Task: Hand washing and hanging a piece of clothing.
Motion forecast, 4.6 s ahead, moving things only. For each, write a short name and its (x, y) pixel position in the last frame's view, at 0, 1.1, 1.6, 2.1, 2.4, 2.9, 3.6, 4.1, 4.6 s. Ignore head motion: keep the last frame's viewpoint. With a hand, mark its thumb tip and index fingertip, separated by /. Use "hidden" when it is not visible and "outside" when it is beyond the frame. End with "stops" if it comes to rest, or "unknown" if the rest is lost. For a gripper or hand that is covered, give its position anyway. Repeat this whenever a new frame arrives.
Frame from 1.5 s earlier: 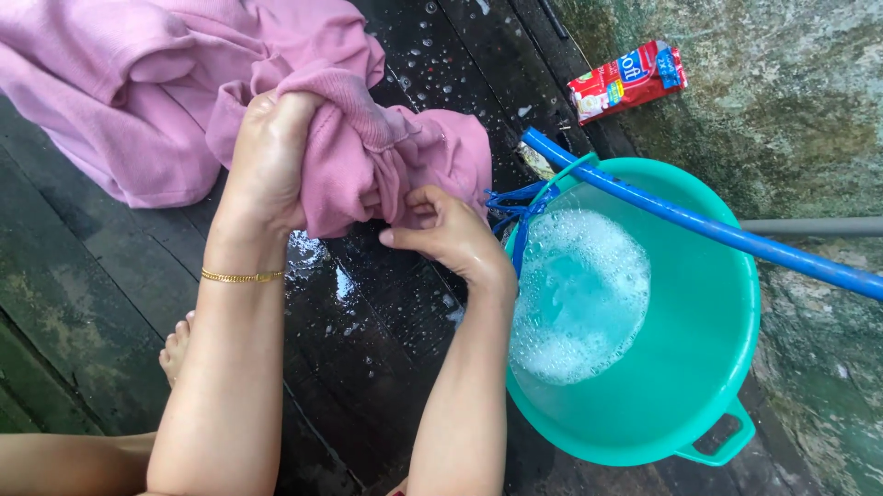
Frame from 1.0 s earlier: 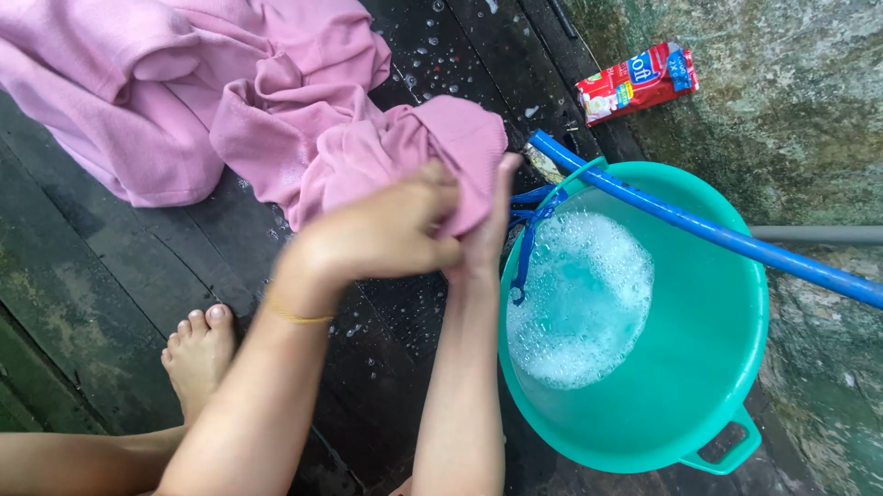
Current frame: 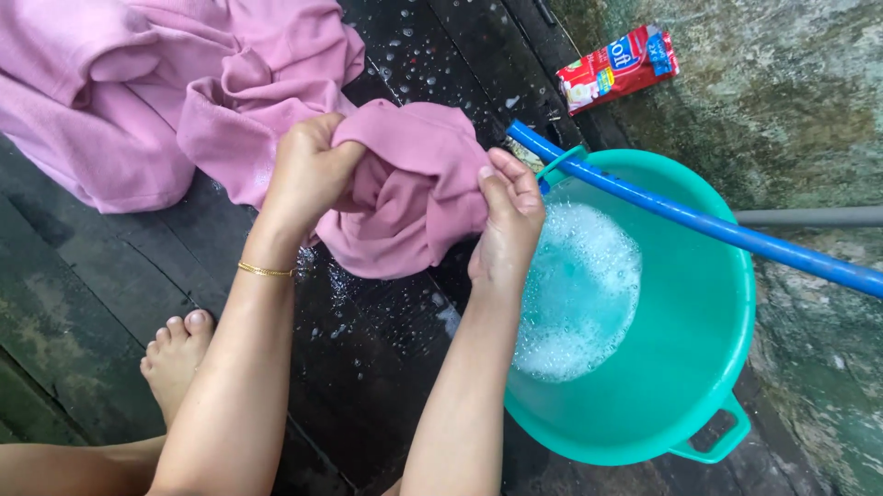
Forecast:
pink garment: (370, 158) (342, 134) (360, 128) (306, 125) (324, 145) (326, 136) (314, 112) (326, 129) (317, 105)
left hand: (367, 130)/(374, 145) (321, 116)/(311, 70) (296, 82)/(321, 63) (221, 81)/(266, 59) (249, 188)/(318, 160) (297, 136)/(317, 129) (395, 206)/(347, 185) (259, 105)/(310, 103) (279, 136)/(314, 122)
right hand: (482, 169)/(490, 151) (441, 162)/(420, 155) (518, 120)/(506, 107) (413, 159)/(410, 152) (362, 158)/(354, 150) (361, 167)/(359, 157) (386, 123)/(373, 142) (447, 114)/(447, 104) (364, 137)/(363, 155)

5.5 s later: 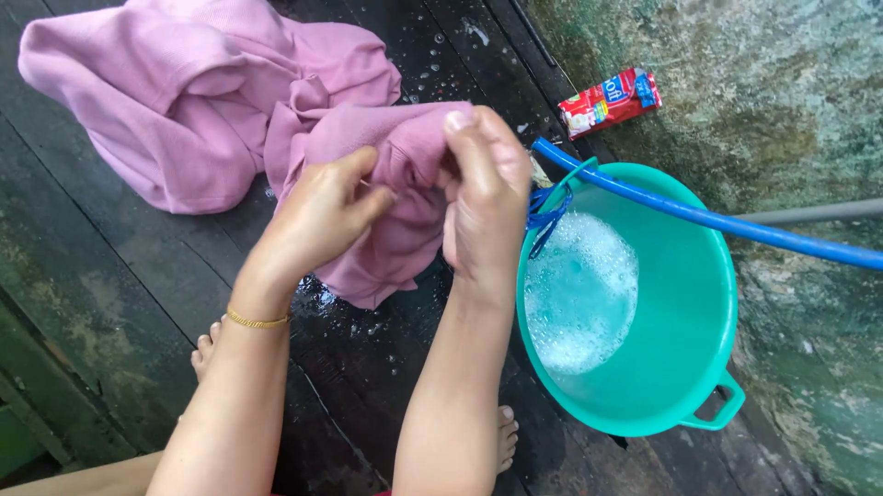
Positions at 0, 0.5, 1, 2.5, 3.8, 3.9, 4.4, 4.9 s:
pink garment: (362, 152) (351, 166) (349, 168) (366, 164) (357, 178) (356, 172) (367, 160) (363, 163)
left hand: (393, 206)/(381, 185) (311, 149)/(318, 144) (314, 137)/(328, 131) (430, 200)/(406, 180) (305, 126)/(320, 142) (308, 125)/(323, 142) (439, 183)/(423, 159) (315, 109)/(335, 102)
right hand: (467, 119)/(454, 134) (397, 184)/(393, 181) (382, 226)/(382, 211) (533, 120)/(524, 128) (439, 208)/(442, 202) (446, 189)/(445, 188) (553, 82)/(579, 51) (401, 203)/(391, 177)

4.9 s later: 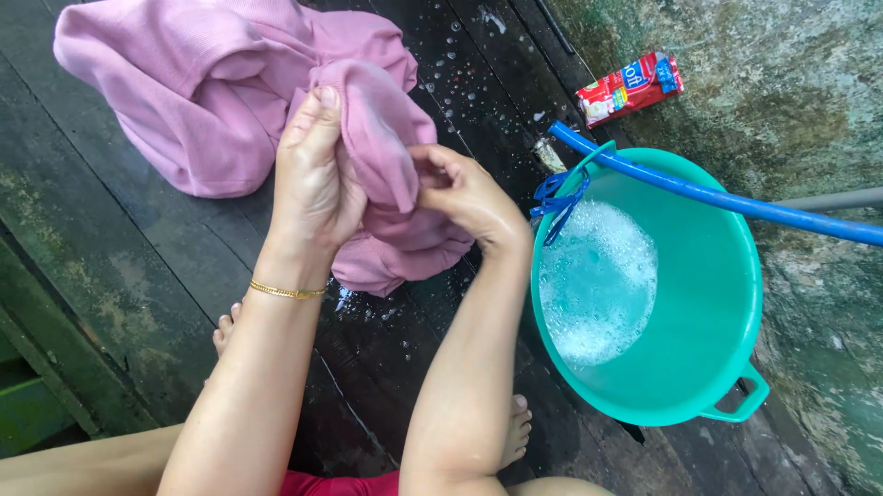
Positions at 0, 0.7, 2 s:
pink garment: (373, 152) (397, 157) (368, 164)
left hand: (324, 95)/(345, 87) (421, 172)/(394, 127) (308, 77)/(325, 90)
right hand: (410, 193)/(401, 166) (571, 87)/(558, 79) (478, 161)/(472, 145)

